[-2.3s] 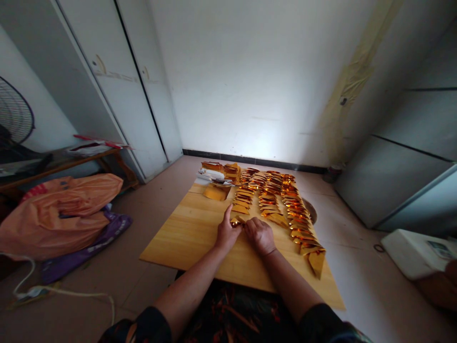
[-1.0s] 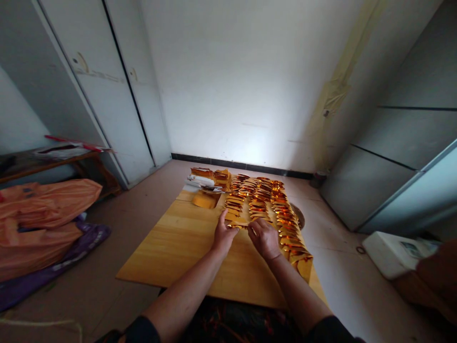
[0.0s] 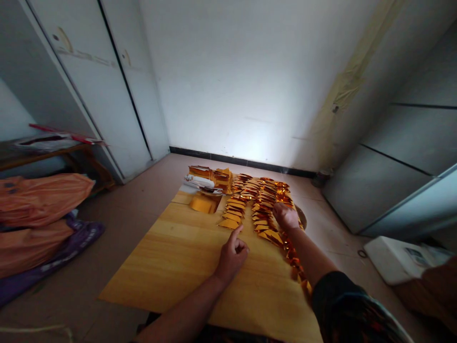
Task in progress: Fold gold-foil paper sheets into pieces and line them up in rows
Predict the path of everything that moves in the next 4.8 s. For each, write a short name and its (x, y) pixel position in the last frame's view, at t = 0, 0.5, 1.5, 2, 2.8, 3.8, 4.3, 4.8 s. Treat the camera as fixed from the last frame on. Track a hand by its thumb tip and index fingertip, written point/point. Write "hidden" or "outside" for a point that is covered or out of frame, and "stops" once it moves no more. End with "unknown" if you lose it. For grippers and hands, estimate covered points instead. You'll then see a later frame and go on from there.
gold-foil paper sheet with white back: (204, 204) (204, 204) (204, 204) (204, 204) (207, 201) (232, 230) (233, 264) (234, 269)
left hand: (247, 249)/(241, 226) (247, 250)/(243, 226) (245, 250)/(245, 230) (195, 205)/(199, 202) (218, 213)/(214, 209) (220, 239)/(219, 235) (219, 272)/(226, 243) (212, 277)/(230, 262)
right hand: (276, 208)/(276, 211) (278, 208)/(278, 211) (268, 204)/(268, 209) (231, 252)/(234, 258) (231, 252)/(233, 258) (249, 236)/(244, 227) (243, 257)/(238, 234) (239, 242)/(234, 233)

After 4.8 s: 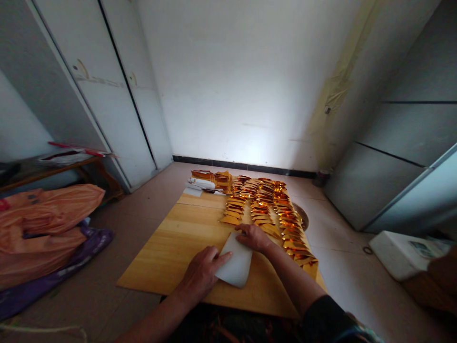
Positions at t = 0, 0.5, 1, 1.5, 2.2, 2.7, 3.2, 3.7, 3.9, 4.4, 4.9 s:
gold-foil paper sheet with white back: (235, 259) (236, 257) (239, 248) (236, 247) (237, 246) (238, 246) (239, 243) (235, 240) stops
left hand: (215, 268)/(231, 254) (227, 274)/(237, 272) (232, 249)/(233, 232) (233, 246)/(232, 231) (234, 246)/(231, 240) (233, 246)/(230, 243) (236, 241)/(233, 238) (232, 245)/(234, 235) (232, 245)/(233, 235) (225, 246)/(233, 233) (225, 247)/(233, 233)
right hand: (240, 237)/(235, 230) (239, 288)/(236, 258) (247, 243)/(245, 236) (245, 239)/(244, 237) (244, 238)/(245, 236) (245, 238)/(246, 240) (247, 236)/(248, 238) (240, 244)/(238, 245) (241, 248)/(239, 249) (234, 248)/(239, 248) (236, 250)/(240, 247)

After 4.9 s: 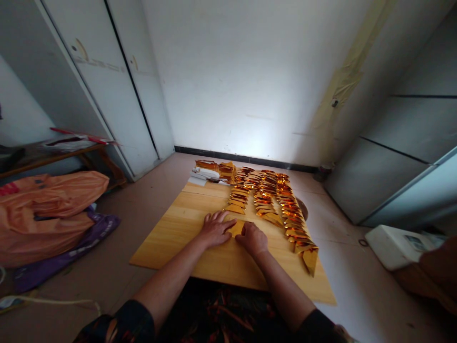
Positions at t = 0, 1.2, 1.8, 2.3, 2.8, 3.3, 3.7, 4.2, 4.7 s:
left hand: (229, 234)/(236, 221) (231, 241)/(236, 221) (234, 232)/(235, 224) (231, 224)/(234, 225) (233, 222)/(235, 219) stops
right hand: (240, 236)/(243, 234) (247, 241)/(245, 236) (247, 236)/(245, 238) (249, 227)/(246, 231) (252, 224)/(250, 222) (251, 224)/(250, 224) (251, 224)/(250, 225) (252, 225)/(250, 224) (253, 225)/(251, 228)

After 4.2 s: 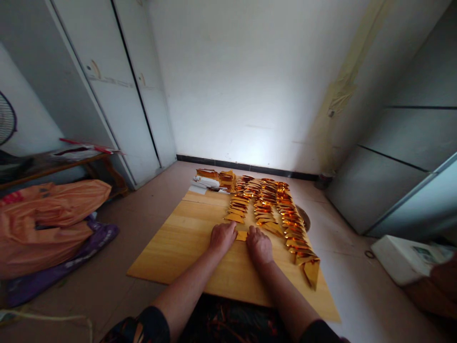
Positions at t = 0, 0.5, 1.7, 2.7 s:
right hand: (252, 235)/(250, 234) (253, 234)/(251, 238) (242, 237)/(244, 237) (253, 240)/(250, 238)

